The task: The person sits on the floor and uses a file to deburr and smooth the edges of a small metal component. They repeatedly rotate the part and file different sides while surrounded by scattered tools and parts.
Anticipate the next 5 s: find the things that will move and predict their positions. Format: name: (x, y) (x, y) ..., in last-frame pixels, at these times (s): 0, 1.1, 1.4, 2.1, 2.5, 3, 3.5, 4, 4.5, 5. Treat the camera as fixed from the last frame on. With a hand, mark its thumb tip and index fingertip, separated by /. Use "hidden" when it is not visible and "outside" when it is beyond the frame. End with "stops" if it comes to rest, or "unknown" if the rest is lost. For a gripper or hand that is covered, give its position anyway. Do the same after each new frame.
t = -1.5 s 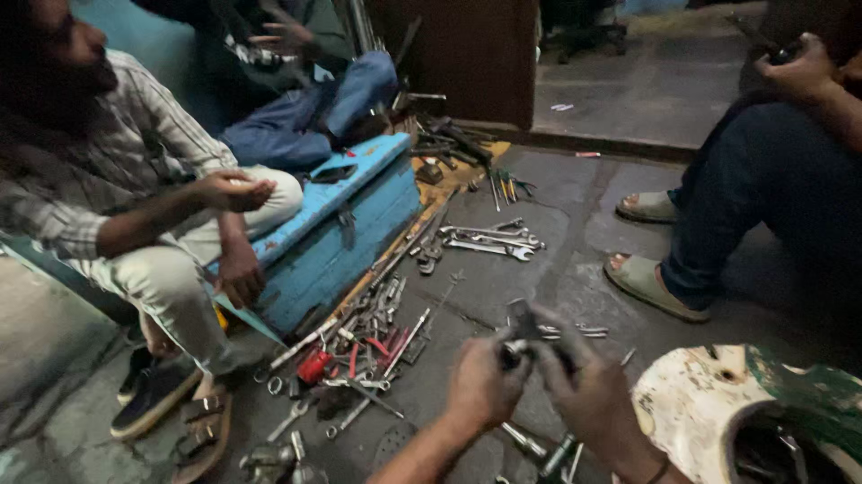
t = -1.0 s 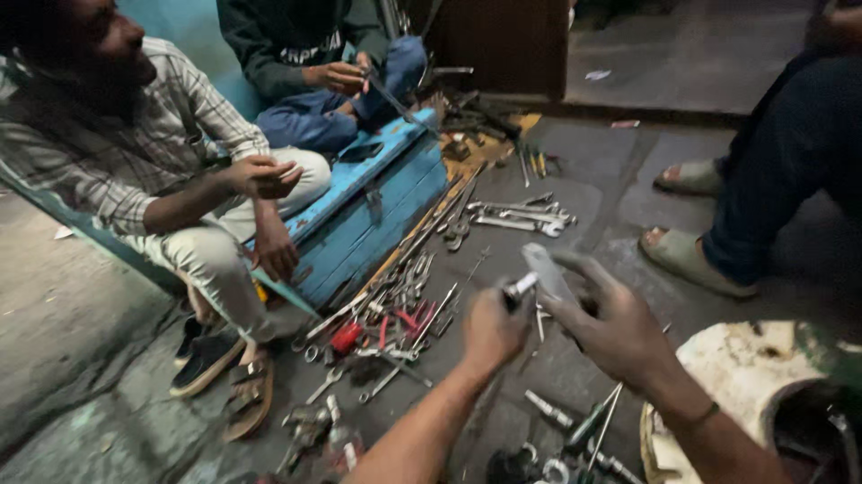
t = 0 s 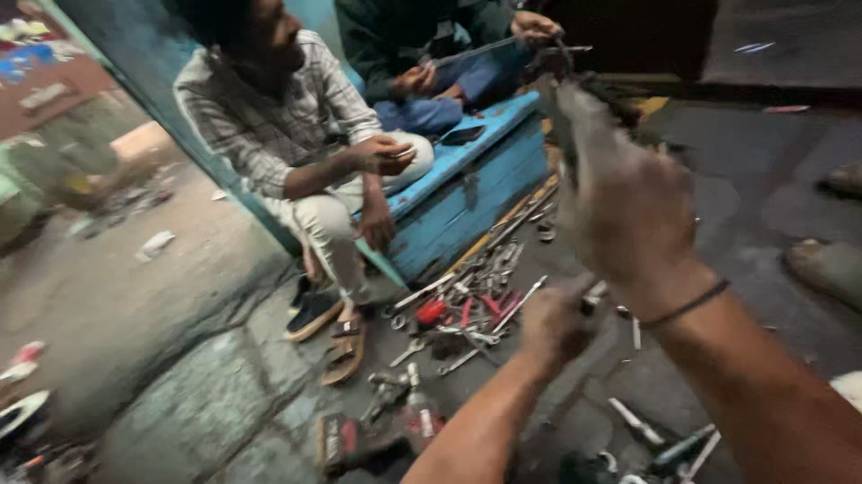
flat black metal file blade: (559, 134) (731, 321) (715, 321) (674, 337) (680, 328) (734, 308) (763, 297) (752, 323) (761, 302) (734, 308)
small silver metal rocker arm: (593, 296) (657, 329) (660, 322) (640, 325) (644, 321) (617, 298) (656, 319) (659, 327) (649, 325) (643, 311)
left hand: (599, 307)/(593, 293) (677, 344)/(665, 326) (680, 331)/(664, 319) (663, 334)/(666, 322) (667, 330)/(674, 322) (641, 305)/(632, 294) (674, 323)/(670, 304) (672, 341)/(680, 322) (664, 334)/(672, 318) (660, 325)/(664, 308)
right hand: (559, 161)/(565, 99) (734, 334)/(741, 328) (716, 334)/(726, 305) (677, 339)/(683, 300) (683, 339)/(685, 315) (727, 326)/(728, 308) (732, 300)/(747, 282) (704, 326)/(729, 315) (695, 308)/(716, 302) (685, 306)/(707, 299)

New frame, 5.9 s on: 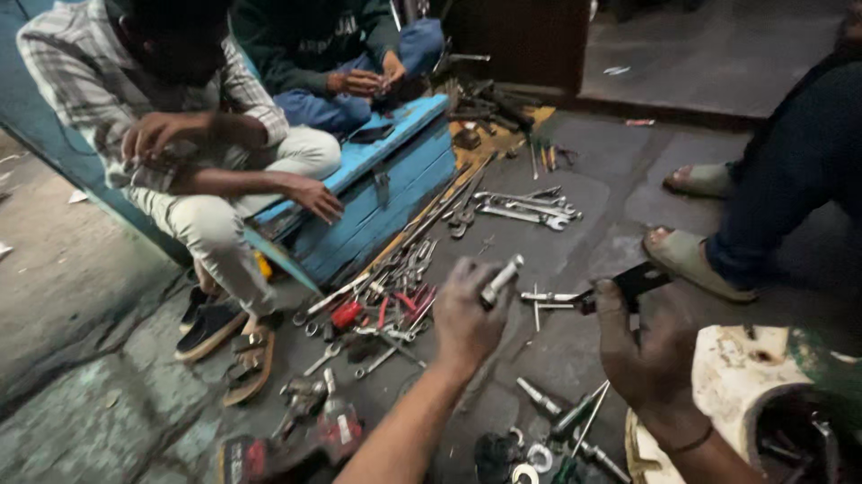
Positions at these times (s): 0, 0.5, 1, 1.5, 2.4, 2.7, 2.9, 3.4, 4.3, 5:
flat black metal file blade: (624, 288) (549, 281) (445, 271) (564, 287) (627, 239) (594, 266) (614, 259) (604, 300) (573, 343) (568, 333)
small silver metal rocker arm: (501, 280) (475, 266) (486, 270) (499, 275) (547, 288) (531, 308) (527, 307) (501, 299) (534, 358) (527, 353)
left hand: (510, 283)/(505, 269) (487, 265)/(474, 253) (496, 276)/(493, 247) (492, 284)/(506, 260) (555, 292)/(557, 275) (545, 304)/(550, 280) (545, 310)/(539, 295) (488, 324)/(522, 304) (526, 368)/(529, 350) (525, 363)/(528, 347)
right hand: (606, 285)/(608, 287) (494, 346)/(500, 330) (432, 393)/(450, 356) (553, 283)/(553, 267) (587, 263)/(585, 257) (567, 279)/(568, 278) (586, 273)/(586, 270) (593, 313)/(585, 309) (586, 348)/(574, 333) (588, 319)/(583, 313)

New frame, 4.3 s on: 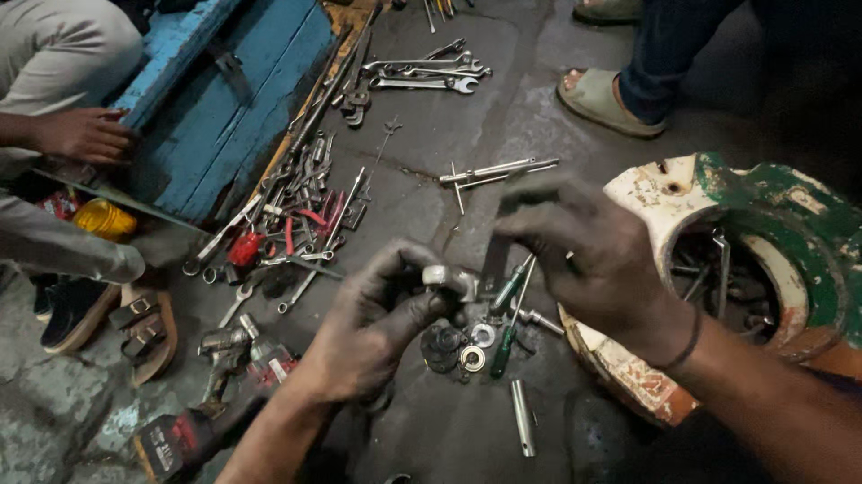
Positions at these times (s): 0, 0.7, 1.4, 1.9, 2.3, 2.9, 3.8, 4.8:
flat black metal file blade: (497, 251) (489, 240) (460, 296) (490, 286) (517, 207) (476, 259) (458, 264) (515, 216)
small silver metal rocker arm: (450, 281) (439, 280) (427, 262) (429, 277) (423, 284) (432, 274) (421, 254) (372, 242)
left hand: (441, 298)/(442, 273) (439, 294)/(438, 272) (436, 293)/(433, 272) (423, 306)/(424, 282) (421, 304)/(418, 284) (437, 284)/(430, 236) (420, 262)/(425, 231) (383, 265)/(386, 223)
right hand: (515, 253)/(496, 240) (513, 214)/(505, 209) (483, 261)/(472, 268) (498, 242)/(488, 247) (511, 208)/(513, 202) (489, 279)/(482, 201) (472, 278)/(449, 204) (516, 228)/(508, 213)

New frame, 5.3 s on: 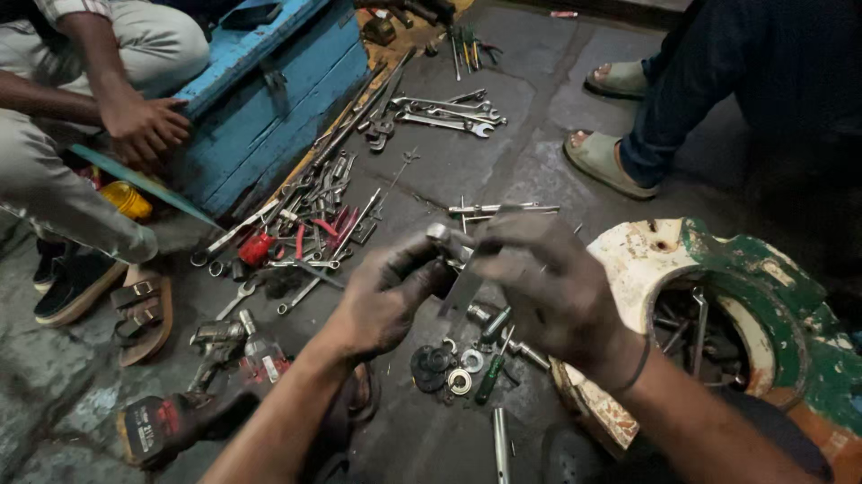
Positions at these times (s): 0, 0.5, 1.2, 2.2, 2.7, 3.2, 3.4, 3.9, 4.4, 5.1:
flat black metal file blade: (471, 273) (478, 268) (481, 263) (483, 279) (471, 276) (470, 273) (485, 252) (469, 290) (519, 225) (478, 279)
small silver metal rocker arm: (450, 245) (452, 253) (450, 249) (451, 265) (449, 258) (449, 268) (442, 266) (451, 248) (440, 264) (449, 240)
left hand: (449, 271)/(468, 247) (444, 267)/(464, 254) (448, 271)/(466, 263) (441, 278)/(462, 254) (437, 273)/(459, 251) (440, 283)/(457, 261) (430, 275)/(450, 254) (443, 273)/(462, 259) (428, 270)/(454, 252) (446, 290)/(452, 236)
right hand: (490, 277)/(483, 270) (498, 267)/(491, 269) (500, 252)/(490, 250) (509, 266)/(495, 265) (485, 265)/(474, 265) (490, 268)/(478, 269) (505, 233)/(498, 230) (497, 260)/(486, 262) (533, 215)/(530, 211) (477, 274)/(470, 262)

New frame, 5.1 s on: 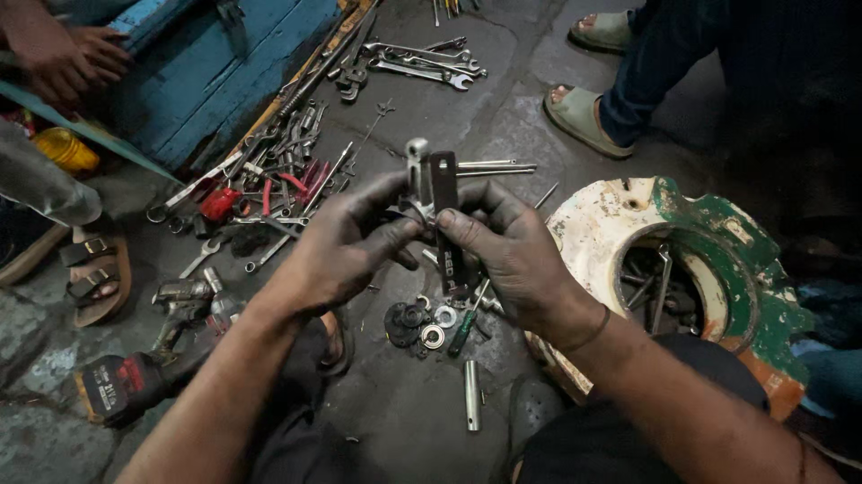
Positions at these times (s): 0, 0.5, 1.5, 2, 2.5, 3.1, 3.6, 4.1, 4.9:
flat black metal file blade: (448, 223) (444, 215) (479, 198) (428, 240) (430, 237) (463, 179) (492, 130) hidden hidden
small silver metal rocker arm: (419, 181) (424, 198) (421, 210) (420, 199) (425, 212) (446, 204) (387, 201) (370, 224) (386, 186)
left hand: (415, 234)/(423, 178) (440, 235)/(439, 178) (343, 153)/(429, 210) (353, 149)/(419, 203) (386, 151)/(433, 195) (438, 172)/(455, 209) (359, 137)/(411, 182) (341, 167)/(386, 163) (397, 156)/(412, 139)
right hand: (447, 217)/(441, 206) (451, 214)/(439, 209) (483, 198)/(476, 189) (446, 235)/(446, 223) (463, 225)/(473, 198) (461, 222)/(467, 195) (529, 124)/(538, 108) unknown

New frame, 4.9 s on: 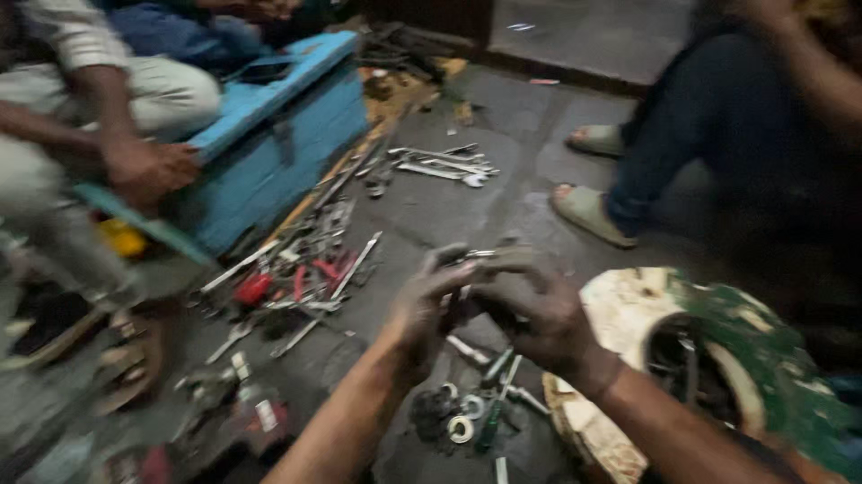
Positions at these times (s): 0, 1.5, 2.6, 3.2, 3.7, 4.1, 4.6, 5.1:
flat black metal file blade: hidden (518, 310) (520, 300) (507, 298) (507, 298) (503, 298) (514, 287) (511, 291)
small silver metal rocker arm: (451, 289) (488, 302) (484, 310) (474, 311) (483, 315) (481, 307) stops
left hand: (466, 266)/(471, 249) (500, 256)/(514, 255) (492, 261)/(509, 274) (482, 255)/(512, 274) (493, 270)/(511, 286) (490, 262)/(508, 275) stops
right hand: (477, 321)/(469, 297) (534, 296)/(529, 286) (522, 302)/(522, 295) (522, 316)/(509, 307) (520, 309)/(510, 294) (520, 304)/(510, 293) (521, 293)/(516, 282) (533, 302)/(521, 293)

